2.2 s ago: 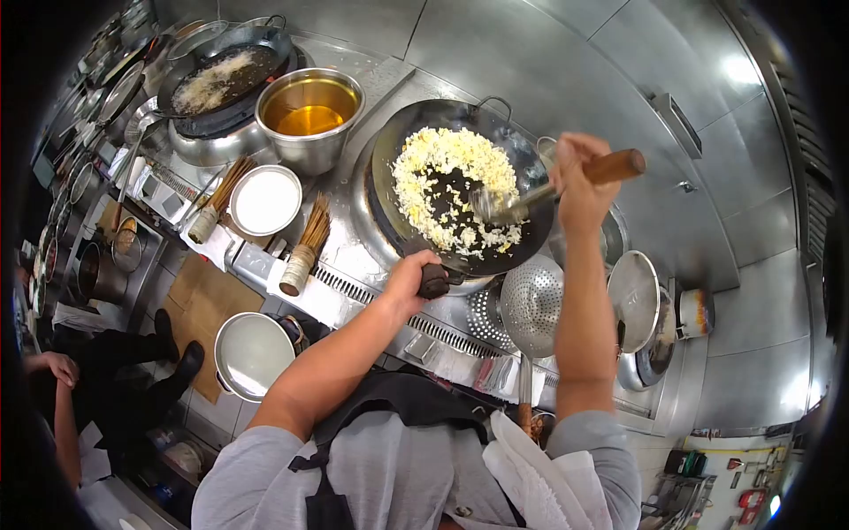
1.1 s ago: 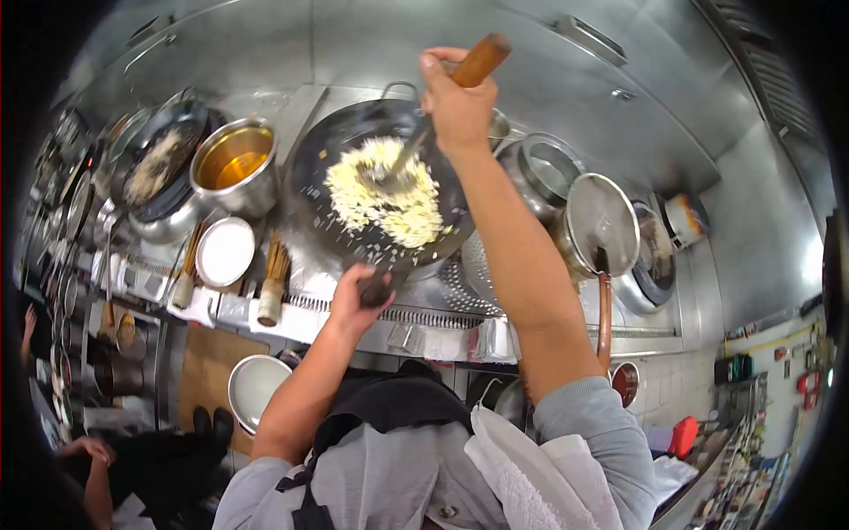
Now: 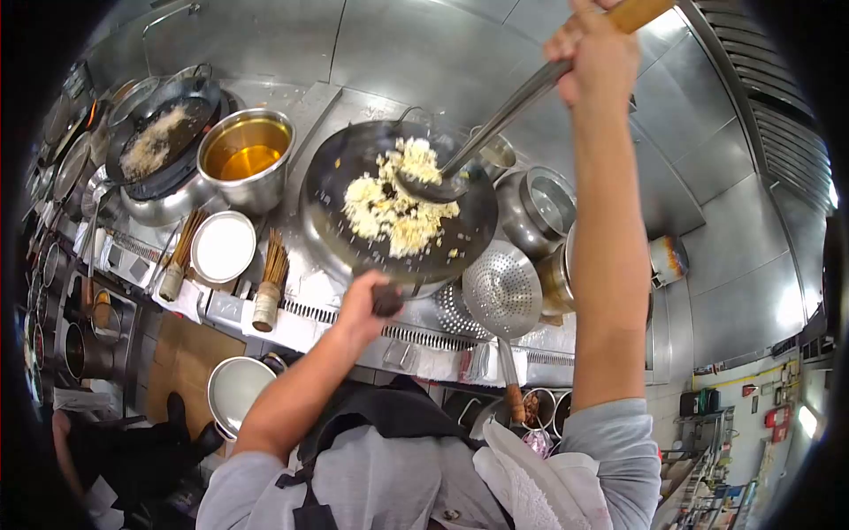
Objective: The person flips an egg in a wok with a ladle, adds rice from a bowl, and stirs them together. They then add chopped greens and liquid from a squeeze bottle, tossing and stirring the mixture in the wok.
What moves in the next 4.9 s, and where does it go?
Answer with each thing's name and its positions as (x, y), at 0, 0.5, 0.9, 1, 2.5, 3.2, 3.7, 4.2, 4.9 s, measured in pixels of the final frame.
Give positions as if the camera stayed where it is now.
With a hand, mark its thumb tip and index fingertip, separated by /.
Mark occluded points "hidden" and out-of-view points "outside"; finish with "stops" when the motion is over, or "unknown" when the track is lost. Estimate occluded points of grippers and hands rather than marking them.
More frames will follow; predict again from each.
black wok with egg fried rice: (401, 201) (400, 195) (384, 313) (385, 319) (379, 325) stops
metal ladle with wooden handle: (520, 99) (440, 206) (432, 440) (431, 449) (412, 431) stops
dark folded cloth: (386, 299) (388, 288) (361, 437) (368, 445) outside outside outside outside outside
small steel bowl for chopped greens: hidden hidden hidden hidden hidden hidden outside (366, 432) outside
left hand: (383, 277)/(388, 281) (384, 268)/(391, 271) (359, 420)/(364, 416) (365, 427)/(369, 424) outside outside outside outside outside
right hand: outside/(587, 3) (461, 176)/(467, 164) (447, 476)/(453, 465) (439, 484)/(447, 471) (302, 518)/(302, 513) outside outside (402, 396)/(354, 386) outside

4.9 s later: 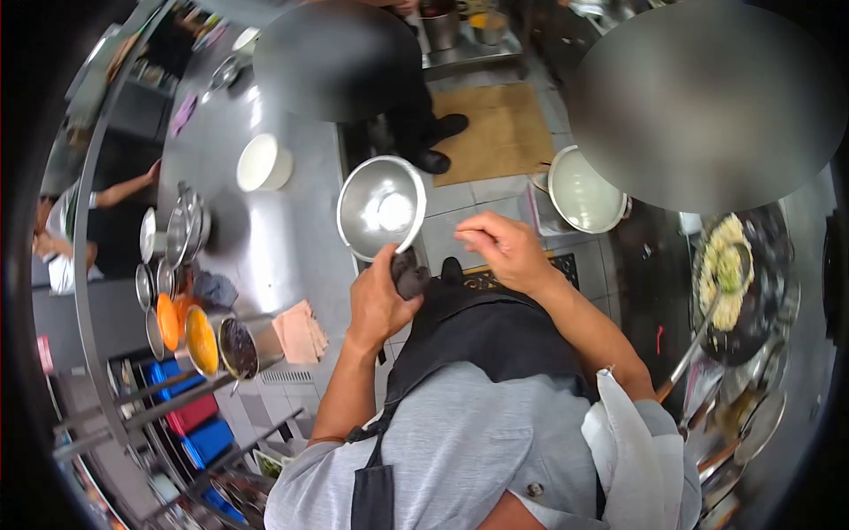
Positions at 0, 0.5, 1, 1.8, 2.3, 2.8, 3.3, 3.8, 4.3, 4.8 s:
dark folded cloth: (410, 278) (317, 217) (515, 230) (561, 288) (578, 311) (539, 285) (559, 279) (592, 239) (672, 278) (685, 317)
small steel bowl for chopped greens: (381, 208) (248, 242) hidden hidden hidden hidden hidden hidden hidden hidden
squeeze bottle of dark sauce: hidden hidden hidden outside (529, 525) outside (691, 498) (735, 302) (740, 409) outside
left hand: (412, 290)/(388, 244) (334, 222)/(311, 204) (517, 243)/(531, 227) (498, 275)/(503, 263) (574, 321)/(586, 306) (535, 306)/(537, 285) (566, 290)/(565, 275) (601, 231)/(599, 244) (686, 273)/(677, 286) (703, 307)/(696, 317)
right hand: (466, 238)/(465, 227) (518, 250)/(520, 254) (588, 342)/(580, 353) outside (531, 508)/(521, 527) outside (683, 482)/(700, 491) (750, 289)/(734, 286) (731, 412)/(730, 421) outside

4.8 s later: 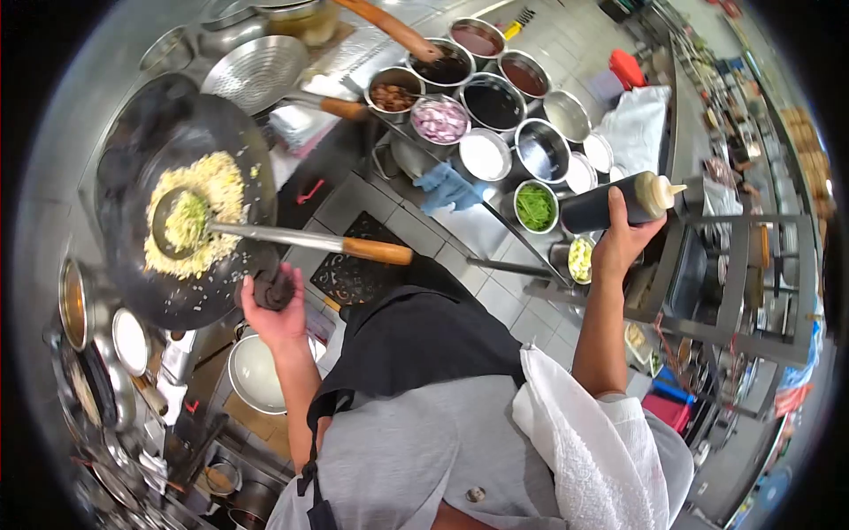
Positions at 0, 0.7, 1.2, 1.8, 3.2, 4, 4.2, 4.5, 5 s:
black wok with egg fried rice: (188, 212) (198, 207) (163, 196) (114, 171) (104, 179) (102, 176) (100, 179) stops
metal ladle with wooden handle: (281, 236) (281, 236) (281, 236) (50, 169) hidden (68, 130) hidden hidden (57, 151)
dark folded cloth: (273, 288) (275, 288) (213, 279) (153, 213) stops
squeeze bottle of dark sauce: (617, 203) (592, 230) hidden hidden hidden hidden hidden hidden hidden
left hand: (245, 280)/(259, 266) (251, 279)/(265, 262) (192, 269)/(197, 264) (138, 209)/(143, 207) stops
right hand: (615, 190)/(650, 188) (593, 214)/(629, 213) (388, 198)/(382, 150) unknown

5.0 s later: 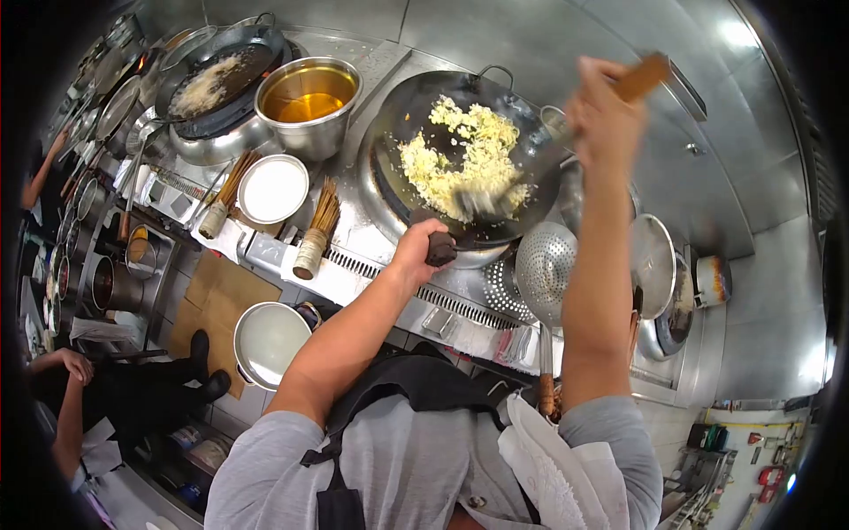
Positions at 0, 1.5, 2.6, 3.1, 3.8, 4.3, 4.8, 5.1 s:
black wok with egg fried rice: (464, 159) (496, 171) (479, 181) (494, 145) (474, 149) (469, 145) (473, 148) (470, 153)
metal ladle with wooden handle: (550, 152) (583, 152) (609, 94) (571, 148) (549, 139) (557, 135) (551, 88) (555, 125)
dark folded cloth: (440, 248) (442, 261) (408, 304) (422, 262) (477, 256) stops
left hand: (441, 226)/(443, 228) (440, 246)/(440, 247) (419, 279)/(421, 278) (444, 270)/(439, 237) (469, 285)/(489, 234) stops
right hand: (587, 54)/(590, 61) (633, 57)/(633, 64) (656, 14)/(658, 23) (601, 95)/(604, 95) (585, 49)/(587, 52) (576, 65)/(579, 65) (583, 28)/(586, 32) (567, 50)/(575, 51)

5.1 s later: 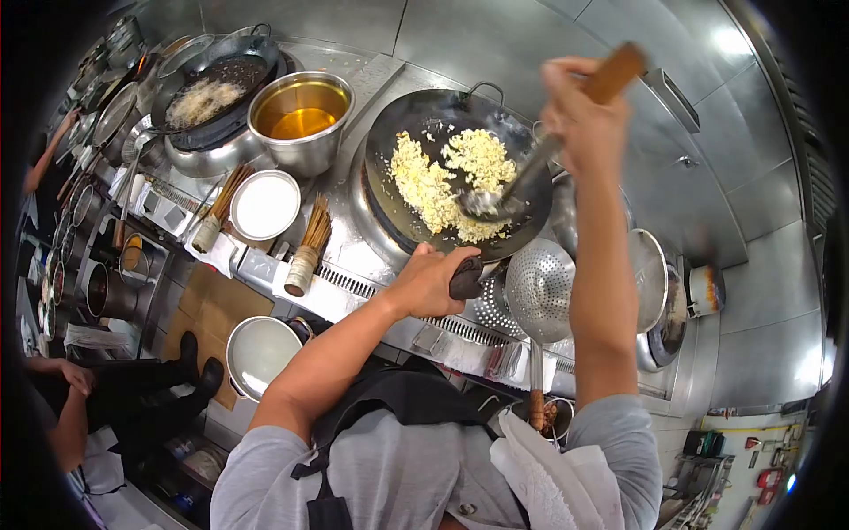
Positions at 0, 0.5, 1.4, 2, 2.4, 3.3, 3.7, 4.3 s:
metal ladle with wooden handle: (543, 150) (512, 143) (508, 151) (520, 141) (525, 131) (522, 146) (564, 127) (497, 144)
right hand: (556, 72)/(564, 72) (532, 95)/(538, 94) (519, 78)/(526, 78) (527, 76)/(533, 76) (574, 80)/(577, 84) (545, 78)/(550, 80) (607, 80)/(610, 82) (527, 76)/(531, 78)

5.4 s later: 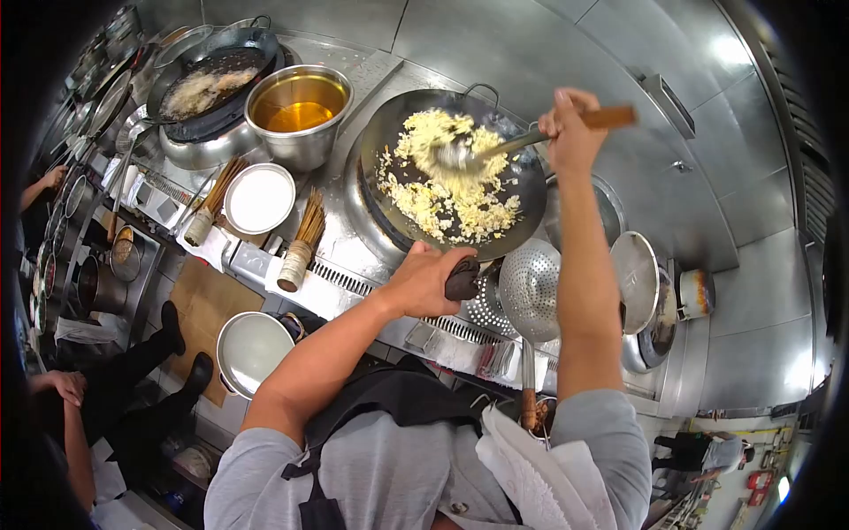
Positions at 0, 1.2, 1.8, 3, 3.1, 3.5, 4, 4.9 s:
metal ladle with wooden handle: (524, 140) (543, 165) (518, 126) (526, 139) (562, 146) (504, 164) (558, 130) (519, 135)
right hand: (571, 87)/(575, 91) (570, 101)/(576, 102) (549, 84)/(554, 84) (569, 88)/(569, 89) (576, 54)/(579, 57) (536, 95)/(543, 93) (605, 94)/(608, 96) (551, 69)/(557, 71)

